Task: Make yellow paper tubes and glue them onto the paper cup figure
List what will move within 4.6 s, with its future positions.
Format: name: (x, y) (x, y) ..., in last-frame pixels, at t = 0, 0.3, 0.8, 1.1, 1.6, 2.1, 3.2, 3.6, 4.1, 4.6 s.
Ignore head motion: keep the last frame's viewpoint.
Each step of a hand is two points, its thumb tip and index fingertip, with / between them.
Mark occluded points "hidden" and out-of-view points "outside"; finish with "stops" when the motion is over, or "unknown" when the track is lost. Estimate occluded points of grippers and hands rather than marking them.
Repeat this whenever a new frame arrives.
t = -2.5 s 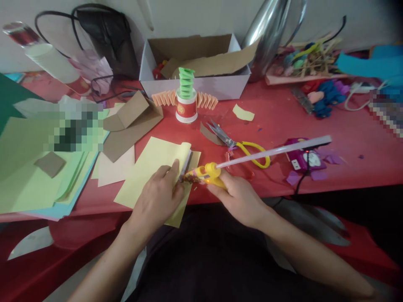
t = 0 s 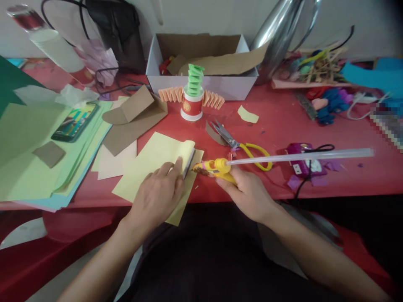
yellow hot glue gun: (217, 168) (214, 171) (221, 153) (214, 181) (276, 110) (271, 124) (269, 128) stops
yellow paper sheet: (156, 167) (156, 166) (156, 166) (156, 166) (154, 161) (153, 164) (146, 165) (145, 161) (139, 155) (136, 154)
left hand: (180, 177)/(182, 160) (180, 177)/(182, 159) (180, 177)/(182, 159) (181, 177)/(182, 159) (175, 174)/(176, 154) (176, 175)/(176, 159) (167, 170)/(174, 177) (157, 192)/(172, 174) (154, 186)/(155, 170) (151, 178)/(156, 163)
right hand: (219, 177)/(217, 172) (218, 178)/(217, 172) (222, 164)/(220, 156) (218, 186)/(214, 180) (268, 118)/(264, 122) (267, 130)/(268, 126) (185, 173)/(183, 159) (183, 169)/(180, 160) (179, 159)/(175, 154) (173, 164)/(166, 161)

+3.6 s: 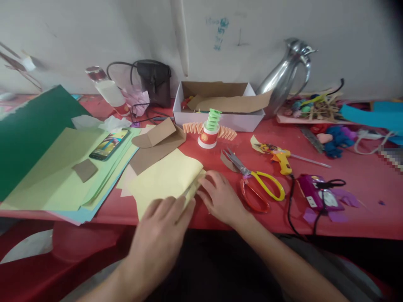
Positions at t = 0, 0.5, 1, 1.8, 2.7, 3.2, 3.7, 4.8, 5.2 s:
yellow paper sheet: (169, 182) (163, 175) (161, 174) (167, 183) (170, 186) (170, 185) (183, 188) (192, 181) (193, 179)
left hand: (178, 212)/(192, 196) (173, 206)/(175, 190) (171, 197)/(176, 184) (173, 219)/(185, 199) (182, 217)/(186, 212) (184, 216)/(192, 205) (171, 226)/(185, 223) (165, 208)/(162, 188) (164, 209)/(161, 186)
right hand: (200, 192)/(197, 182) (197, 182)/(193, 177) (191, 186)/(185, 183) (205, 203)/(195, 199) (206, 207)/(199, 201) (205, 208)/(200, 201) (196, 198)/(191, 187) (178, 220)/(171, 214) (177, 205)/(171, 202)

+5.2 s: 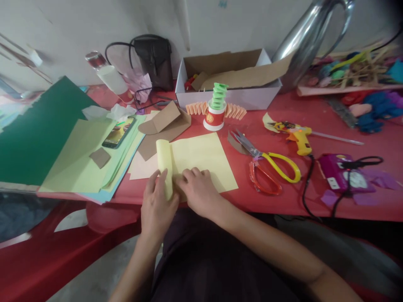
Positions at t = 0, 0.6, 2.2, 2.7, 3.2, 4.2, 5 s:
red and yellow scissors: (258, 154) (258, 154) (260, 155) (249, 182) (230, 230) (215, 221) (208, 212)
yellow paper sheet: (199, 162) (200, 161) (195, 154) (193, 159) (196, 158) (195, 160) (198, 162)
left hand: (172, 191)/(168, 170) (177, 193)/(174, 172) (160, 179)/(186, 177) (166, 194)/(183, 185) (171, 195)/(184, 188) (169, 198)/(186, 191) (173, 202)/(187, 193)
right hand: (184, 187)/(178, 184) (185, 184)/(179, 180) (267, 172)/(265, 157) unknown

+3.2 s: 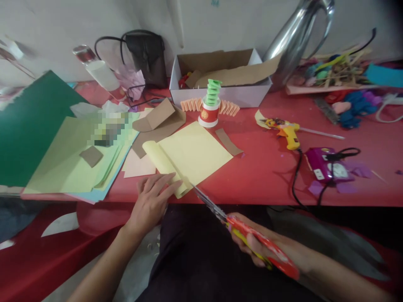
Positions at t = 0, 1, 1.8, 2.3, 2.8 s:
red and yellow scissors: (225, 220) (211, 213) (204, 205) (200, 203) (200, 201)
left hand: (166, 191)/(180, 184) (165, 195)/(182, 187) (169, 198)/(183, 189) (168, 199)/(183, 190) (166, 200)/(181, 191)
right hand: (241, 233)/(227, 232) (211, 225)/(215, 224) (199, 220)/(212, 220) (196, 212)/(208, 217) (197, 205)/(208, 216)

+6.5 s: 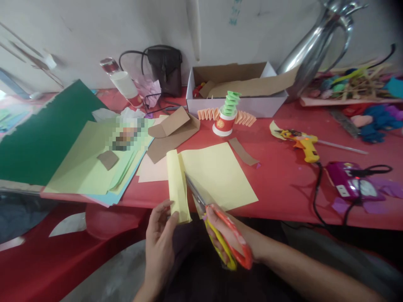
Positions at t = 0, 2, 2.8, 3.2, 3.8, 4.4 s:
red and yellow scissors: (207, 211) (222, 203) (221, 199) (221, 195) (221, 192) (219, 188)
yellow paper sheet: (215, 176) (227, 190) (224, 199) (228, 201) (226, 197) (227, 201)
yellow paper tube: hidden (171, 190) (175, 185) (173, 185) (164, 180) (165, 179)
left hand: (177, 213)/(170, 204) (151, 199)/(157, 195) (156, 194)/(159, 192) (156, 193)/(159, 189) (159, 190)/(157, 187) (156, 188)/(159, 184)
right hand: (204, 207)/(207, 227) (221, 199)/(226, 214) (220, 191)/(218, 207) (220, 192)/(222, 206) (221, 188)/(220, 204) (217, 188)/(219, 201)

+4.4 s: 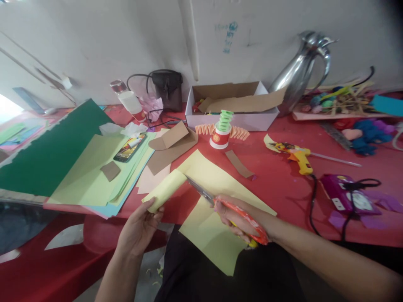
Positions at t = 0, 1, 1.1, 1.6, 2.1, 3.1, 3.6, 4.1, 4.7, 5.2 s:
red and yellow scissors: (213, 201) (214, 188) (216, 186) (230, 190) (239, 197) (239, 181) stops
yellow paper sheet: (224, 214) (226, 219) (227, 219) (183, 214) (156, 158) (157, 154) stops
yellow paper tube: (164, 190) (194, 219) (199, 218) (161, 198) (140, 150) (232, 174) (240, 161) (247, 165) (233, 151) (228, 151)
left hand: (155, 200)/(158, 196) (182, 225)/(182, 215) (188, 225)/(188, 215) (154, 207)/(156, 193) (142, 152)/(137, 147) (225, 181)/(221, 170) (228, 172)/(229, 164) (246, 168)/(248, 167) (245, 157)/(237, 144) (239, 155)/(236, 146)
right hand: (212, 201)/(216, 213) (212, 183)/(212, 193) (214, 183)/(214, 192) (229, 188)/(235, 205) (235, 210)/(238, 207) (245, 177)/(246, 166) (248, 171)/(252, 163) (255, 166)/(259, 156) (247, 164)/(247, 151) (246, 159)/(244, 150)

